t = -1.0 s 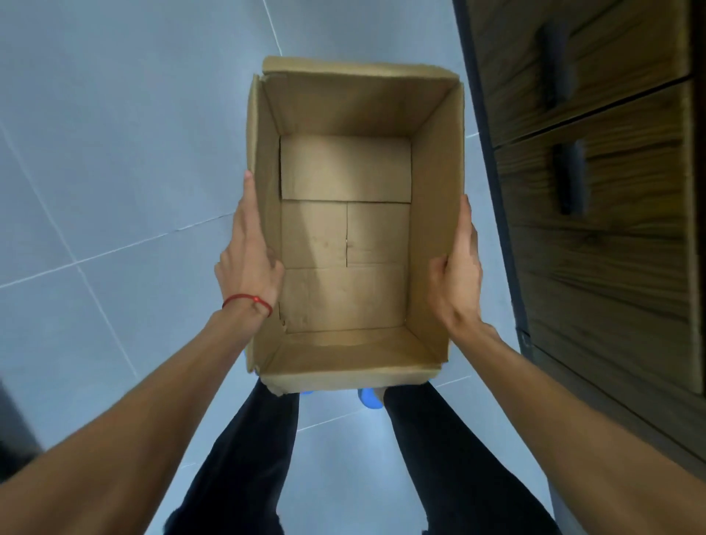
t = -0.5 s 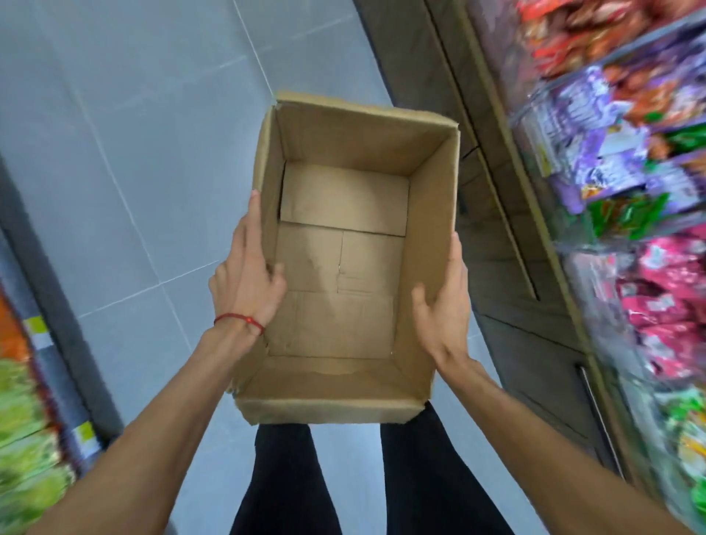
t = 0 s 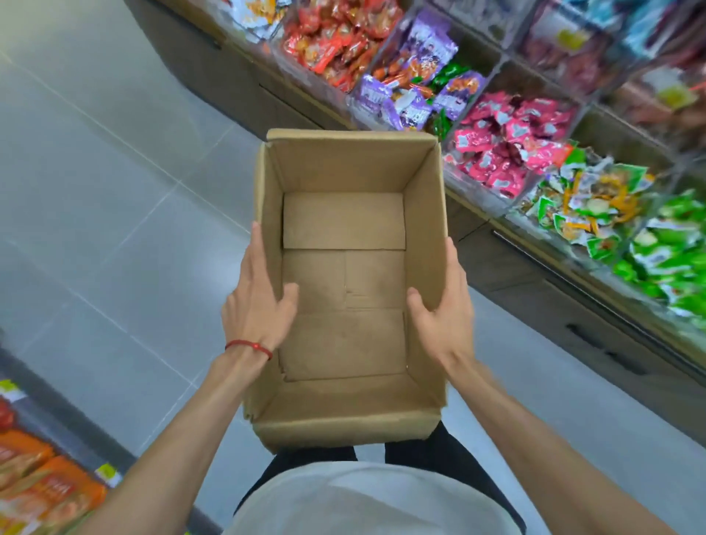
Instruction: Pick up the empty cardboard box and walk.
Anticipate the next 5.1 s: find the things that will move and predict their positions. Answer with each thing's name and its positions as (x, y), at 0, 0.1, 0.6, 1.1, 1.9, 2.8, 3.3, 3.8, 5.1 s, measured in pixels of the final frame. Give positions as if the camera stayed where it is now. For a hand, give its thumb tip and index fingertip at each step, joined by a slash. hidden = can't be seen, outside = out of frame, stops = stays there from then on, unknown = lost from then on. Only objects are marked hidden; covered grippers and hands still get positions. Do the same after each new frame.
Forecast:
empty brown cardboard box: (346, 287) (380, 309) outside outside outside outside outside outside outside
left hand: (287, 285)/(251, 224) (317, 299)/(287, 231) (626, 458)/(654, 389) outside outside outside outside outside outside
right hand: (415, 289)/(452, 236) (446, 316)/(496, 265) outside outside outside outside outside outside outside

